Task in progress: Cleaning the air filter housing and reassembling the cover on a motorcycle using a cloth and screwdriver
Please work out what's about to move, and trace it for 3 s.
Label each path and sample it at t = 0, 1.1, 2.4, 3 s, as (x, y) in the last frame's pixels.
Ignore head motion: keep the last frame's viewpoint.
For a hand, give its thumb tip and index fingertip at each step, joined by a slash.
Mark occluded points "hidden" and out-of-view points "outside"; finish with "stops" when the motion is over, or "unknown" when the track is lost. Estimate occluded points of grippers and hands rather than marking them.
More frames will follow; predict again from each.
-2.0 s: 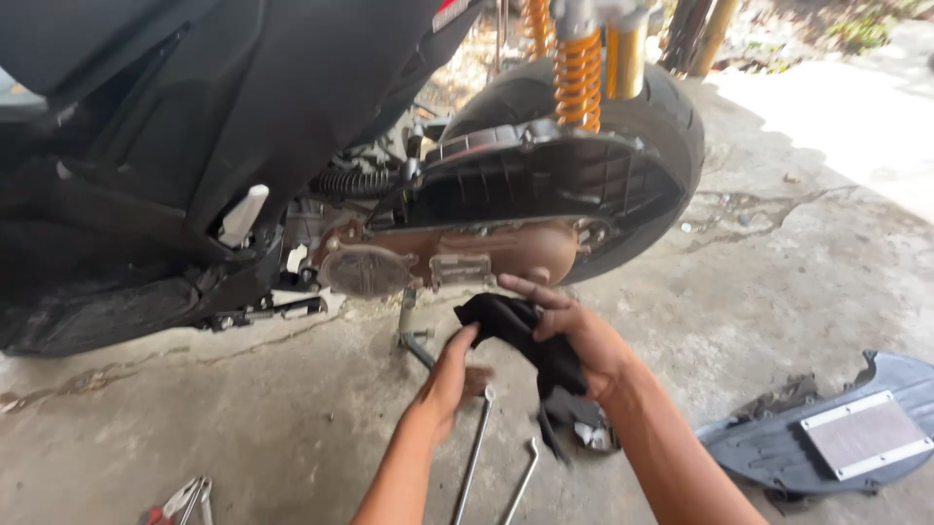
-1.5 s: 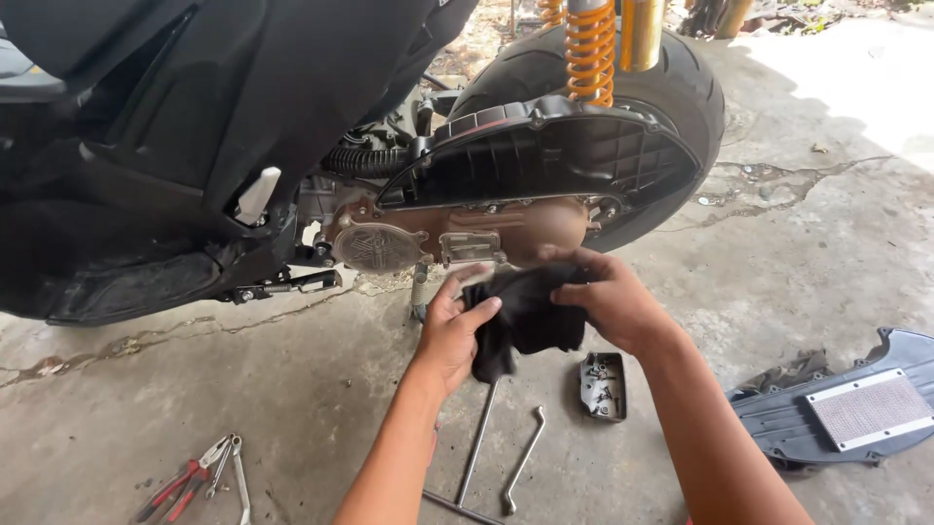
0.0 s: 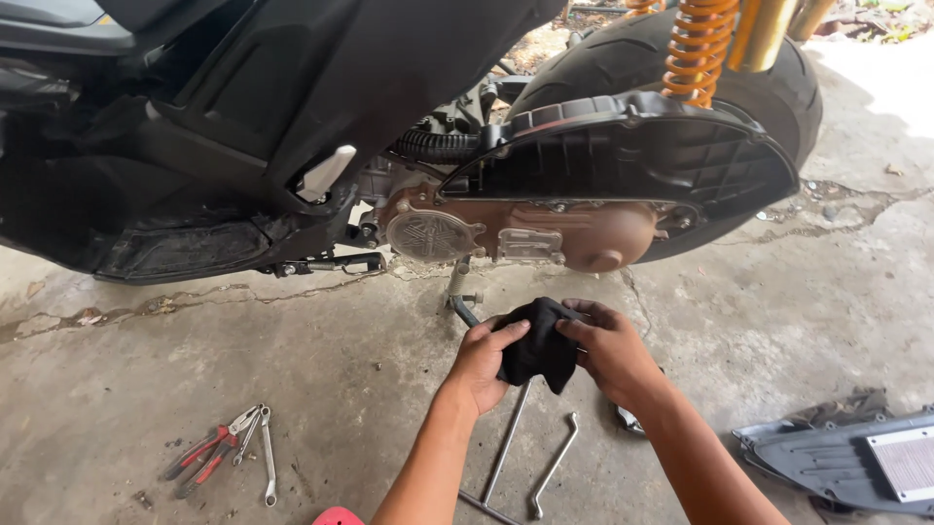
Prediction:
black cloth: (539, 343) (490, 258) (498, 256) (472, 279)
left hand: (530, 322)/(524, 320) (493, 261)/(497, 270) (479, 254)/(485, 264) (444, 279)/(455, 296)
right hand: (556, 323)/(563, 305) (570, 229)/(576, 169) (578, 237)/(580, 169) (574, 245)/(577, 168)

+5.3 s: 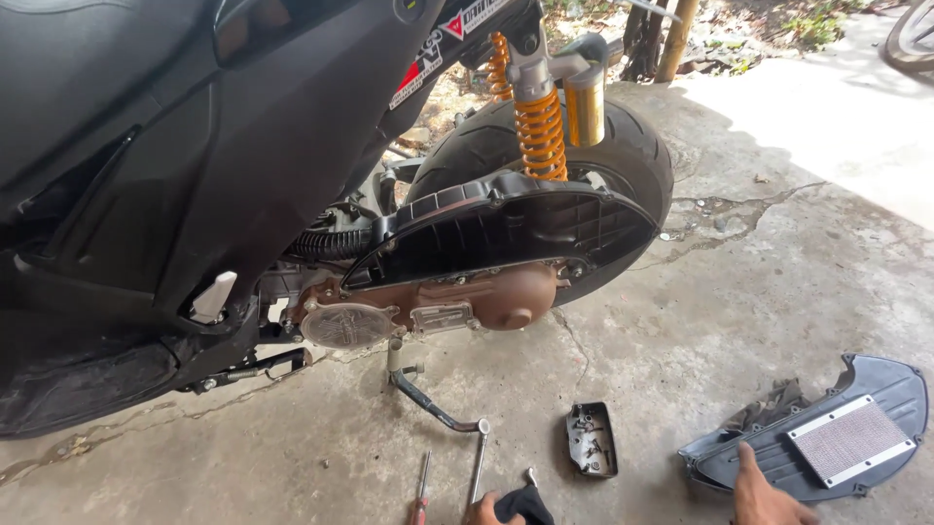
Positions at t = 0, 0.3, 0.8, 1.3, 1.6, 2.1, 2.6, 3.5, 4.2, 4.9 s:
black cloth: (522, 508) (517, 504) outside stops
black air filter cover with filter element: (817, 437) (794, 421) (844, 409) outside outside outside outside outside (556, 496) (536, 426)
left hand: (516, 515)/(503, 490) (509, 518)/(498, 495) (668, 475)/(670, 457) (767, 466)/(765, 434) (771, 473)/(738, 416) (754, 455)/(732, 403) outside/(611, 385) (423, 524)/(464, 457) outside/(483, 413) (475, 498)/(438, 390)
right hand: (750, 445)/(812, 523) (725, 420)/(796, 495) (713, 440)/(758, 509) (761, 469)/(764, 494) (773, 470)/(766, 476) (780, 476)/(767, 450) (674, 491)/(665, 459) (593, 463)/(549, 446) (593, 471)/(558, 447) (598, 417)/(583, 421)

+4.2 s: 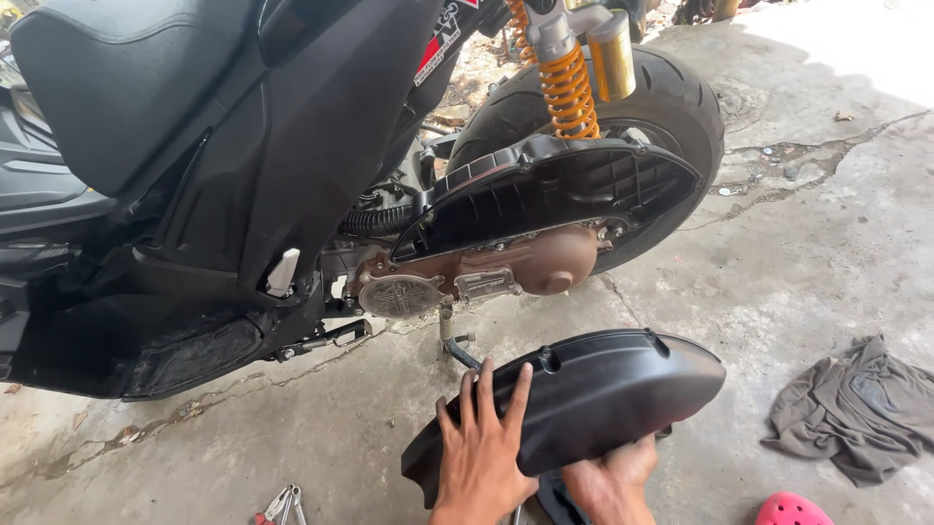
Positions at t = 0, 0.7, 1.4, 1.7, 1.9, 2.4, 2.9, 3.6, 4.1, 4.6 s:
black air filter cover with filter element: (572, 405) (567, 363) (567, 365) (567, 369) (570, 371) (534, 299) (554, 237) (561, 214) stops
left hand: (527, 478)/(524, 364) (521, 439)/(481, 343) (521, 440)/(486, 340) (523, 440)/(494, 339) (517, 442)/(499, 335) (500, 358)/(510, 258) (492, 294)/(507, 204) (501, 276)/(514, 190) stops
right hand: (635, 416)/(601, 396) (643, 369)/(628, 374) (655, 394)/(653, 400) (676, 352)/(667, 345) (748, 319)/(737, 305) (672, 245)/(644, 221) (595, 242)/(596, 226) (590, 231)/(591, 223) (713, 206)/(672, 244) (695, 171)/(646, 208)

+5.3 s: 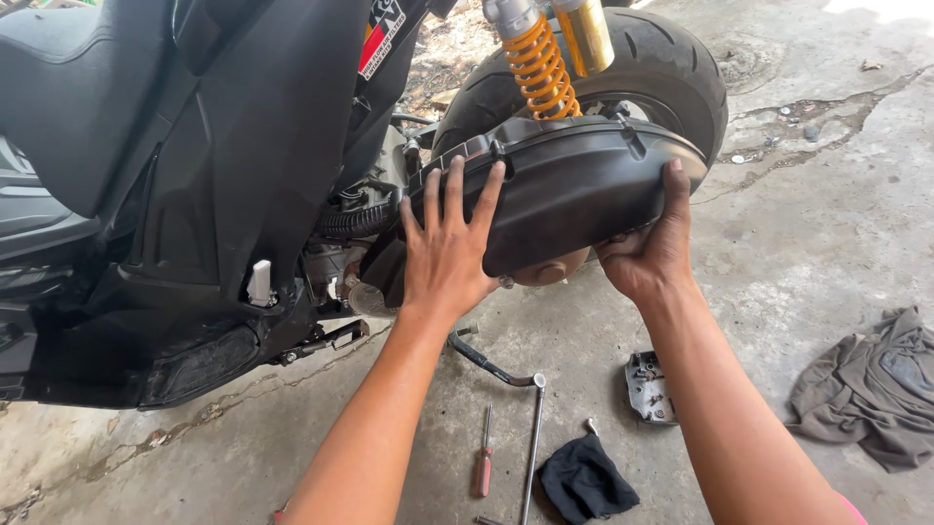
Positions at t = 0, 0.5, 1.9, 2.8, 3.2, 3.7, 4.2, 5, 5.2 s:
black air filter cover with filter element: (543, 198) (544, 196) (517, 214) (517, 215) (511, 216) (511, 217) (513, 215) stops
left hand: (488, 283)/(496, 164) (488, 280)/(498, 163) (488, 283)/(483, 154) (488, 279)/(475, 154) (487, 279)/(475, 151) (496, 264)/(478, 150) (488, 270)/(480, 149) stops
right hand: (681, 149)/(633, 183) (685, 155)/(634, 186) (497, 149)/(507, 132) (492, 156)/(501, 151) (489, 169)/(510, 159) (499, 158)/(522, 149) (501, 163)/(493, 158) (502, 160)/(507, 159) (497, 160)/(502, 159)

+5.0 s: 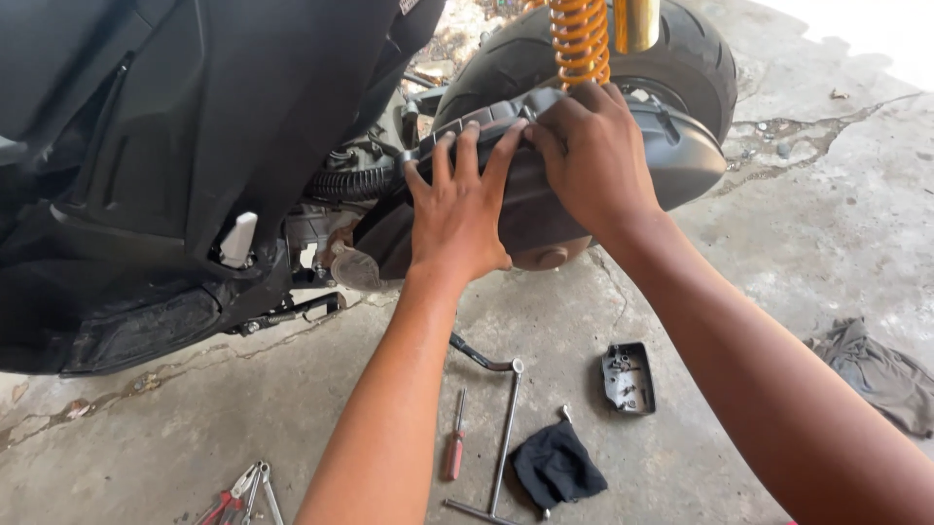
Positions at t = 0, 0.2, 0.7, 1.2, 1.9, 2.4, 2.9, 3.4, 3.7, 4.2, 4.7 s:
black air filter cover with filter element: (537, 190) (536, 187) (531, 185) (531, 186) (539, 180) (543, 186) (541, 188) (563, 191) stops
red-handled screwdriver: (455, 439) (455, 439) (455, 439) (455, 439) (455, 439) (487, 416) (516, 395) (604, 229) (582, 214) (580, 211) (584, 197)
left hand: (495, 257)/(517, 121) (499, 256)/(518, 122) (493, 256)/(518, 118) (492, 252)/(518, 116) (496, 252)/(523, 117) (475, 244)/(527, 128) (497, 268)/(526, 130) (497, 265)/(535, 131) stops
right hand: (540, 131)/(545, 129) (536, 130)/(541, 129) (534, 130)/(539, 130) (534, 129)/(538, 123) (470, 328)/(481, 337) (458, 431)/(460, 428) (505, 402)/(515, 403) (592, 264)/(586, 227) (572, 250)/(572, 209) (570, 248)/(572, 207) (573, 205)/(566, 215)

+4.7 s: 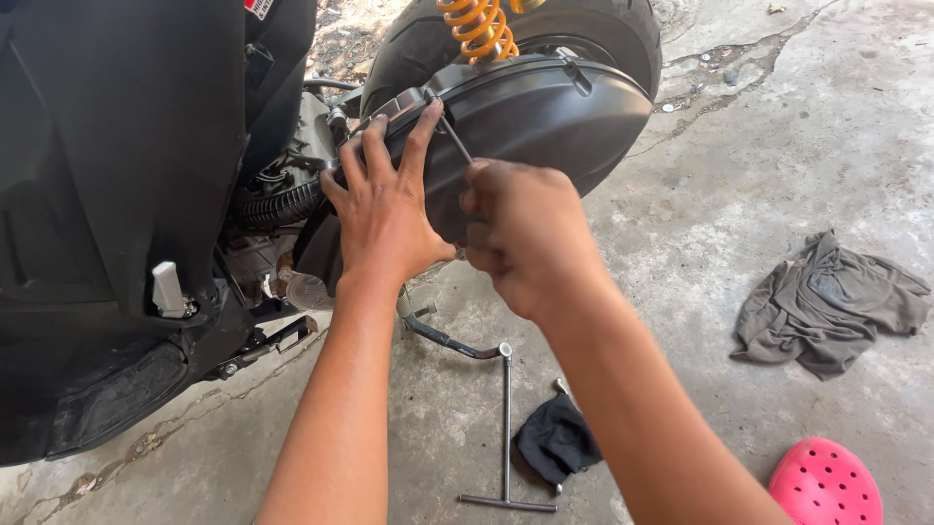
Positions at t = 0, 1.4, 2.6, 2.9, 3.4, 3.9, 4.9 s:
black air filter cover with filter element: (482, 155) (488, 157) (493, 152) (494, 160) (497, 156) (494, 153) (503, 156)
red-handled screwdriver: (471, 163) (468, 159) (472, 189) (457, 198) (469, 181) (477, 174) (476, 154)
small screw: (436, 105) (439, 109) (430, 125) (425, 138) (432, 133) (427, 128) (436, 129)
left hand: (440, 251)/(437, 104) (446, 243)/(432, 105) (450, 227)/(422, 121) (446, 219)/(423, 123) (443, 215)/(427, 124) (439, 246)/(423, 127) (444, 256)/(426, 130)
right hand: (478, 174)/(472, 185) (463, 183)/(460, 208) (479, 190)/(472, 219) (465, 210)/(455, 223) (467, 210)/(466, 219) (474, 197)/(482, 200) (484, 157)/(497, 173)

